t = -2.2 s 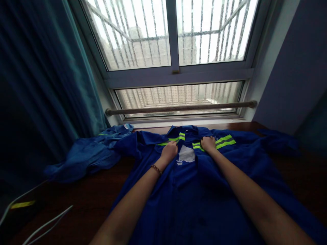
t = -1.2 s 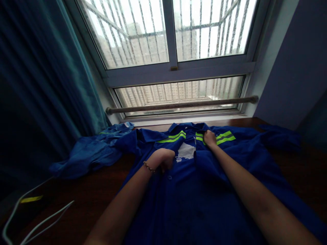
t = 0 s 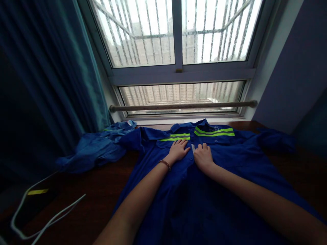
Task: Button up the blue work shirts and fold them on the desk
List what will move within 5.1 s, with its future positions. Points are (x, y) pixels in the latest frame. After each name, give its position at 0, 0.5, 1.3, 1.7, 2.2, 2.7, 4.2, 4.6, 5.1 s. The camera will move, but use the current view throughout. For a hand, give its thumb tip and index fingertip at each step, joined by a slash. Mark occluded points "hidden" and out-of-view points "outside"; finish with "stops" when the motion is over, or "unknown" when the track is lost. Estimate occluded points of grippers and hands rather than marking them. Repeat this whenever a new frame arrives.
left hand: (190, 148)/(189, 141) (190, 148)/(189, 141) (188, 141)/(188, 139) (188, 139)/(187, 139) (190, 139)/(188, 138) stops
right hand: (197, 151)/(197, 151) (195, 152)/(195, 154) (190, 149)/(193, 146) (196, 139)/(195, 140) (190, 142)/(192, 143) (196, 134)/(194, 137) (196, 131)/(193, 132) (191, 141)/(188, 139) (191, 144)/(187, 139)

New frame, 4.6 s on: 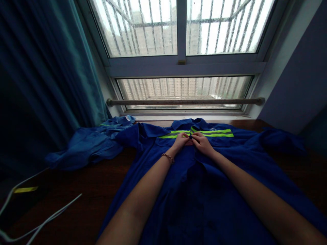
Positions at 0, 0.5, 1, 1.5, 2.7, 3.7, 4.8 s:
left hand: (192, 138)/(188, 136) (191, 135)/(189, 137) (190, 136)/(188, 137) (188, 136)/(185, 133) (189, 137)/(189, 133) (192, 154)/(192, 155) (193, 155)/(190, 153)
right hand: (193, 140)/(189, 138) (193, 143)/(189, 138) (194, 141)/(189, 139) (193, 143)/(189, 142) (191, 156)/(194, 157) (197, 151)/(194, 153) (195, 157)/(194, 157)

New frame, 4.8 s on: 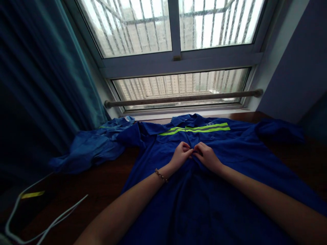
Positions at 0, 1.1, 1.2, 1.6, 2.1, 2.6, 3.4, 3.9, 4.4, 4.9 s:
dark blue work shirt with neon yellow stripes: (199, 170) (200, 170) (200, 171) (200, 171) (199, 170) (198, 163) (200, 170) (201, 175) (202, 175) (198, 168)
left hand: (194, 150)/(190, 148) (194, 152)/(192, 148) (194, 153)/(192, 149) (194, 153)/(192, 147) (190, 148)/(191, 144) (183, 135)/(184, 131) (178, 215)/(180, 186) outside outside (186, 154)/(188, 158)
right hand: (195, 152)/(195, 152) (194, 149)/(194, 150) (194, 147)/(196, 151) (194, 146)/(195, 149) (199, 149)/(204, 142) (193, 164)/(198, 159) (230, 161)/(227, 155) (230, 158)/(226, 155) (211, 221)/(210, 220) (194, 153)/(192, 155)

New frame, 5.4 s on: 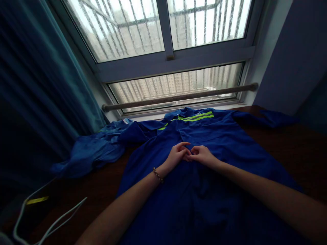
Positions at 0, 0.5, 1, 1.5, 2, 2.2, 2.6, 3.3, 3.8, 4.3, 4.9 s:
left hand: (188, 151)/(191, 145) (188, 157)/(186, 156) (190, 154)/(187, 151) (188, 157)/(186, 153) (185, 157)/(185, 155) (188, 151)/(185, 153) (186, 152)/(182, 148) (186, 158)/(183, 149) (188, 159)/(184, 149) (190, 161)/(187, 150) (185, 150)/(184, 144)
right hand: (188, 156)/(193, 157) (189, 157)/(191, 154) (193, 154)/(192, 150) (193, 150)/(191, 153) (190, 155)/(186, 155) (190, 156)/(185, 156) (190, 157)/(188, 153) (190, 157)/(187, 152) (189, 153)/(189, 153) (191, 152)/(191, 155) (183, 180)/(186, 172)

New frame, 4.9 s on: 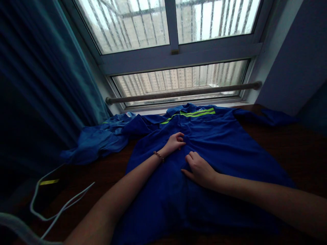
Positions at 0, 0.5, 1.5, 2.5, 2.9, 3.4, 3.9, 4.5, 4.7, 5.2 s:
left hand: (186, 144)/(185, 138) (185, 139)/(184, 131) (188, 168)/(190, 147) (189, 167)/(190, 156) (190, 168)/(186, 165) (191, 167)/(187, 163) (190, 168)/(187, 161) (190, 166)/(189, 163) (192, 164)/(192, 161) (190, 166)/(188, 162)
right hand: (184, 170)/(187, 163) (183, 164)/(188, 162) (189, 160)/(195, 170) (195, 166)/(193, 167) (192, 162)/(189, 166) (192, 161)/(190, 169) (188, 169)/(187, 167) (197, 149)/(200, 147) (195, 154)/(196, 152) (192, 166)/(190, 164)

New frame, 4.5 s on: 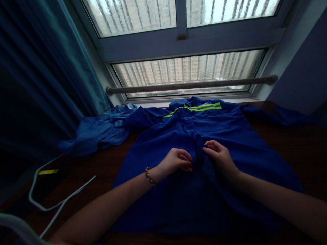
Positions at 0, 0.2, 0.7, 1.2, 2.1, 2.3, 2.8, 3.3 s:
left hand: (194, 166)/(193, 162) (197, 165)/(197, 161) (195, 166)/(192, 161) (193, 166)/(190, 162) (191, 159)/(186, 156) (191, 159)/(186, 154) (191, 159)/(186, 154) (191, 162)/(186, 154)
right hand: (203, 148)/(205, 145) (201, 154)/(201, 151) (196, 166)/(195, 164) (196, 164)/(191, 167) (196, 173)/(191, 172) (196, 173)/(190, 170) (196, 174)/(188, 169) (196, 164)/(195, 165)

